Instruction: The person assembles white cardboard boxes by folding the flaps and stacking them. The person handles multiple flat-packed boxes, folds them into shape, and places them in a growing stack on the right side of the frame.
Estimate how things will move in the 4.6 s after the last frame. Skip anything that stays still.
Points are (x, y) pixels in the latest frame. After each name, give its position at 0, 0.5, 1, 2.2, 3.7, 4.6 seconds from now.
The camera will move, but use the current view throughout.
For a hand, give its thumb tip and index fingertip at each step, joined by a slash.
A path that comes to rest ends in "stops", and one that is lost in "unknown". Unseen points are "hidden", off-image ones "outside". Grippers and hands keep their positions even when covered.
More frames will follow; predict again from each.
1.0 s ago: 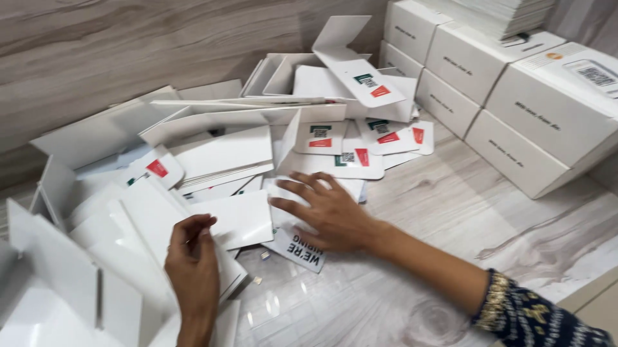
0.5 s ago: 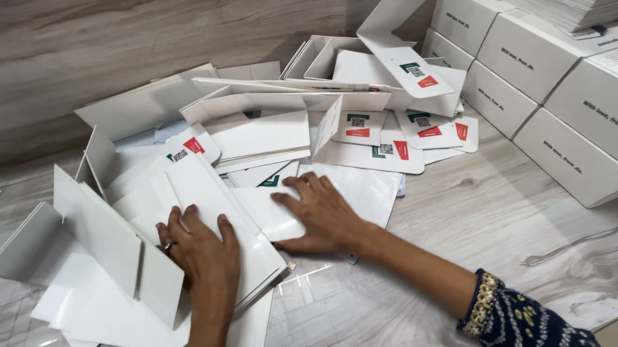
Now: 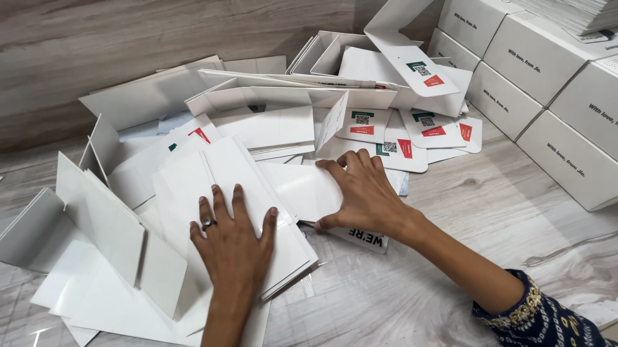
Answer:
white flat card with rounded corners: (297, 191) (305, 156) (274, 171) (252, 230) hidden hidden
bunch of flat white cardboard blanks: (249, 212) (227, 222) (219, 230) (242, 205) (354, 126) (329, 145)
left hand: (269, 210)/(234, 189) (236, 214)/(209, 194) (204, 204)/(173, 186) (213, 225)/(202, 190) (355, 207)/(319, 157) (320, 192)/(329, 180)
right hand: (318, 232)/(321, 163) (325, 203)/(354, 135) (314, 227)/(323, 182) (330, 287)/(295, 241) (368, 189)/(355, 173) (370, 201)/(358, 164)

